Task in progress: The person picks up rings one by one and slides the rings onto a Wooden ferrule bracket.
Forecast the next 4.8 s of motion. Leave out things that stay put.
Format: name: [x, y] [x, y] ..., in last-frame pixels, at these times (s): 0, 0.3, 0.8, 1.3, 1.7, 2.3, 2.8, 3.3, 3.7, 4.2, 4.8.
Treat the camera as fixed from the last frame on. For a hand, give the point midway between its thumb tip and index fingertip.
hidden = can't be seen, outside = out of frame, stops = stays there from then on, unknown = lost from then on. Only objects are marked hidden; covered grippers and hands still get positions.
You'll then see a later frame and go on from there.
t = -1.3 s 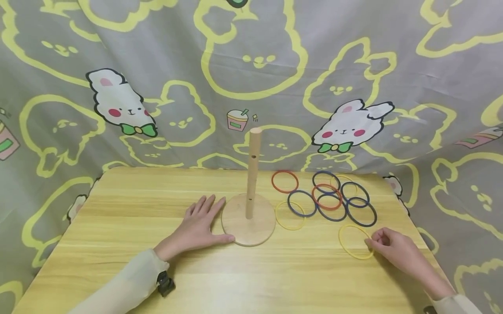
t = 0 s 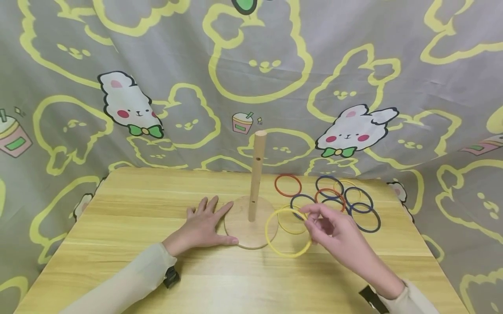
yellow plastic ring: [288, 233] [272, 207] [265, 151] [259, 161] [255, 186] [251, 216] [252, 221] stops
blue plastic ring: [303, 206] [303, 206] [303, 206] [303, 206] [303, 206] [303, 206] [303, 206] [303, 206] [304, 208] [303, 210] [292, 208]
right hand: [303, 219] [292, 194] [291, 142] [278, 154] [271, 180] [264, 207] [263, 214] [276, 211] [296, 215] [297, 216] [305, 205]

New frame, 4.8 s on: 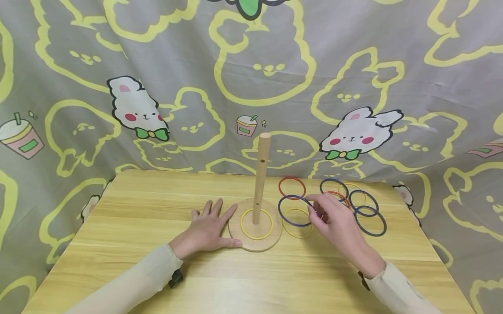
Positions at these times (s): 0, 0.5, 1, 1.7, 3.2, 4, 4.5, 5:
blue plastic ring: [296, 210] [275, 205] [265, 163] [261, 170] [257, 222] stops
yellow plastic ring: [297, 222] [297, 222] [297, 222] [297, 222] [297, 222] [297, 223] [296, 236] [277, 254]
right hand: [309, 207] [294, 193] [288, 153] [278, 163] [268, 215] [292, 237] [294, 247] [286, 242]

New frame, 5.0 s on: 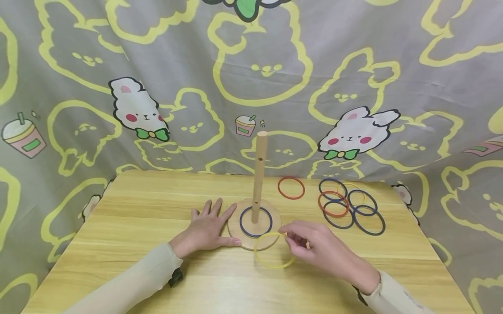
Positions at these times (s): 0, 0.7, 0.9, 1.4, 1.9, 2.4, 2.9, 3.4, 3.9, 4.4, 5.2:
yellow plastic ring: [274, 250] [262, 188] [259, 168] [261, 155] [261, 152] [257, 185] [255, 215] [255, 221] stops
red plastic ring: [291, 188] [291, 188] [291, 188] [291, 188] [291, 188] [291, 188] [291, 188] [291, 188] [291, 188] [290, 188] [293, 209]
right hand: [284, 240] [284, 176] [283, 158] [284, 150] [281, 151] [274, 181] [269, 208] [268, 214] [282, 201] [288, 201] [294, 214]

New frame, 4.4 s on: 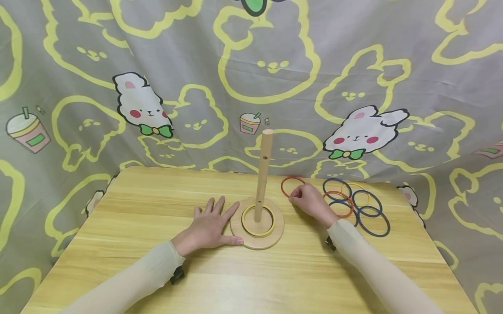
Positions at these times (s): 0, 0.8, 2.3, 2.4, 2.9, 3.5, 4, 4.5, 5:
red plastic ring: [294, 188] [297, 209] [268, 148] [266, 149] [261, 180] [259, 211] [258, 217] stops
right hand: [292, 200] [297, 213] [291, 140] [289, 142] [277, 176] [273, 204] [272, 211] [279, 212] [323, 211]

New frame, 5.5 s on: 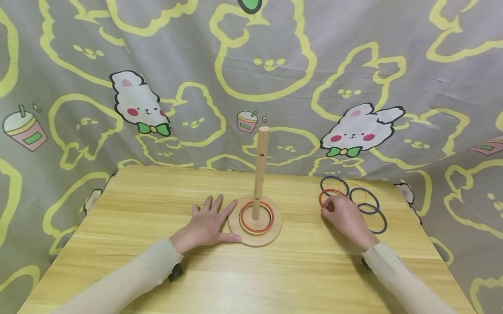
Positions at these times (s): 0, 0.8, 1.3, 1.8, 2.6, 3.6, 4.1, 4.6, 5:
red plastic ring: [334, 201] [308, 207] [291, 206] [269, 159] [258, 175] [256, 215] stops
right hand: [326, 212] [320, 207] [308, 196] [291, 152] [276, 171] [270, 210] [277, 210] [315, 209] [350, 212]

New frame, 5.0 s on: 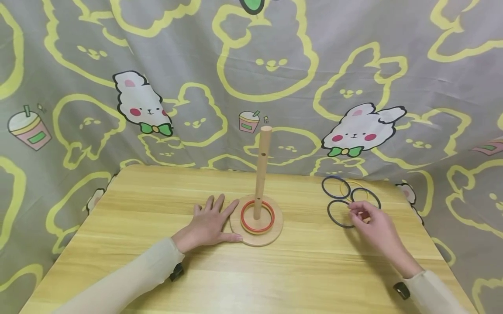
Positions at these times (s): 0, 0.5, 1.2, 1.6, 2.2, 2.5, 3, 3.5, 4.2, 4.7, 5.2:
blue plastic ring: [372, 218] [372, 217] [373, 219] [374, 223] [377, 227] [374, 229] [372, 234] [321, 249] [272, 183] [266, 150] [259, 189]
blue plastic ring: [365, 200] [365, 200] [367, 203] [373, 209] [376, 211] [373, 209] stops
right hand: [351, 212] [372, 219] [371, 219] [371, 218] [372, 215] [369, 217] [363, 221] [326, 235] [290, 169] [285, 144] [274, 184]

